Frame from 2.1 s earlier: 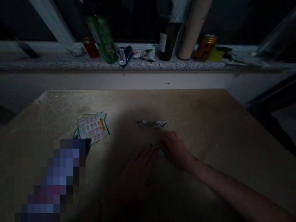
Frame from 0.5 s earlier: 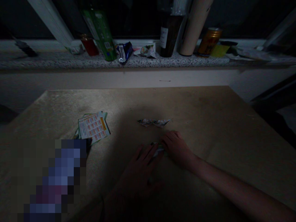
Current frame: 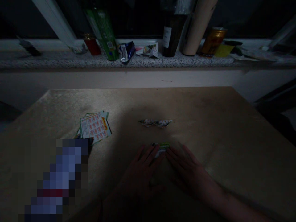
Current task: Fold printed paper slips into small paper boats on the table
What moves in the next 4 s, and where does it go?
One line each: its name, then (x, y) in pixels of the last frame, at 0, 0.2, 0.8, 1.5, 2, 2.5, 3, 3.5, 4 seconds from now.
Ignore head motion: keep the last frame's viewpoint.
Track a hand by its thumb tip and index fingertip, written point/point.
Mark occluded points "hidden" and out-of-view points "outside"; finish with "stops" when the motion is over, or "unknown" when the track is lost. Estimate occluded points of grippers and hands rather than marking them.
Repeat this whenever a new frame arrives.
right hand: (173, 175)/(166, 157) (172, 174)/(165, 156) (174, 167)/(169, 156) (172, 171)/(165, 157) (167, 174)/(165, 157) (166, 175)/(163, 156) (167, 174)/(160, 158) (162, 177)/(158, 158) (165, 171)/(160, 159)

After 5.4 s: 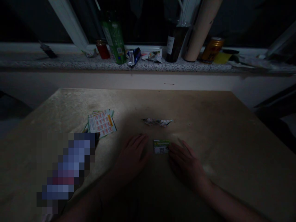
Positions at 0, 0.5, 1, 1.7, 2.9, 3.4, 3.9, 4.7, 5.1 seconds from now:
left hand: (150, 152)/(149, 138) (155, 152)/(155, 140) (159, 159)/(163, 153) (158, 171)/(162, 150) (158, 180)/(165, 154) (158, 179)/(164, 152) (158, 179)/(165, 153) (161, 179)/(165, 153) (162, 182)/(165, 152)
right hand: (172, 159)/(166, 155) (170, 158)/(165, 154) (168, 158)/(162, 148) (175, 158)/(169, 147) (173, 160)/(168, 153) (163, 142)/(167, 146) (162, 140)/(165, 143) (165, 142)/(164, 143) (171, 158)/(165, 149)

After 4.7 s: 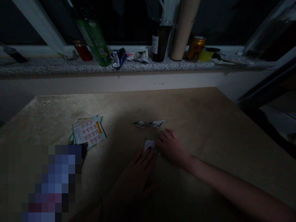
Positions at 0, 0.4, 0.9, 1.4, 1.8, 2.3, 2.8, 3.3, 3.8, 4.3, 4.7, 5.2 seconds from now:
green and white printed paper slip: (152, 147) (153, 147) (154, 146) (153, 147) (154, 146) (155, 147) (154, 147) (154, 147) (154, 148) (155, 149) (156, 153) (154, 154)
left hand: (157, 184)/(160, 156) (159, 187)/(159, 156) (157, 189)/(159, 157) (157, 185)/(158, 160) (157, 185)/(159, 159) (158, 185)/(159, 160) (158, 185)/(159, 159) (159, 186)/(159, 160) (152, 165)/(158, 160) (151, 163)/(157, 159) (152, 163)/(158, 158) (146, 155)/(148, 148)
right hand: (159, 144)/(158, 145) (166, 161)/(159, 152) (165, 169)/(156, 154) (165, 170)/(156, 156) (166, 167)/(159, 153) (167, 164)/(161, 151) (170, 159)/(165, 149) (169, 155)/(166, 149) (167, 163)/(162, 158) (163, 165)/(158, 158) (166, 164)/(160, 162) (167, 162)/(160, 161)

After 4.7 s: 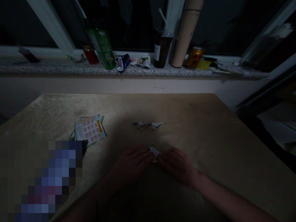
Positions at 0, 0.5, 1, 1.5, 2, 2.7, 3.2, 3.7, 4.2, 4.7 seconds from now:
green and white printed paper slip: (153, 153) (151, 154) (151, 150) (155, 150) (155, 152) (156, 149) (156, 147) (154, 146) stops
left hand: (149, 162)/(154, 157) (143, 154)/(146, 148) (149, 161)/(150, 147) (155, 170)/(156, 154) (155, 167)/(156, 156) (151, 163)/(156, 153) (153, 174)/(157, 150) (158, 178)/(157, 150) stops
right hand: (162, 163)/(157, 162) (163, 162)/(157, 160) (161, 161)/(155, 150) (161, 160)/(157, 153) (161, 161)/(159, 157) (159, 155)/(164, 156) (159, 149)/(160, 151) (159, 147)/(158, 148) stops

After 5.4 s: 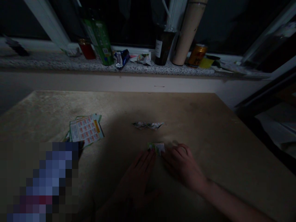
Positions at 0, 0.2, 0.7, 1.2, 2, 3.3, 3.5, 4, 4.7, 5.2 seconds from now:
green and white printed paper slip: (156, 149) (157, 149) (157, 149) (157, 148) (153, 149) (152, 152) (152, 154) (153, 153) (153, 156) (153, 158)
right hand: (166, 162)/(162, 154) (166, 167)/(162, 154) (167, 165)/(163, 157) (161, 167)/(155, 156) (158, 171)/(151, 154) (159, 166)/(152, 155) (158, 166)/(151, 157) (157, 165)/(151, 156) (160, 165)/(153, 160) (160, 165)/(154, 164)

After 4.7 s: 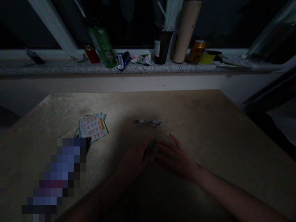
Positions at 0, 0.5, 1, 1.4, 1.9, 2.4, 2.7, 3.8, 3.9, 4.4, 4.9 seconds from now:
green and white printed paper slip: (153, 151) (152, 152) (153, 148) (153, 147) (151, 145) stops
left hand: (146, 151)/(151, 140) (145, 146)/(154, 137) (145, 157)/(154, 148) (153, 175)/(155, 150) (152, 184)/(155, 152) (153, 186)/(156, 153) (153, 187)/(156, 154) (151, 183)/(155, 152) unknown
right hand: (159, 159)/(152, 154) (160, 159)/(154, 158) (162, 156)/(157, 155) (164, 157)/(158, 155) (159, 150)/(159, 149) (155, 145)/(160, 146) (155, 144)/(159, 145) (155, 143)/(157, 144) stops

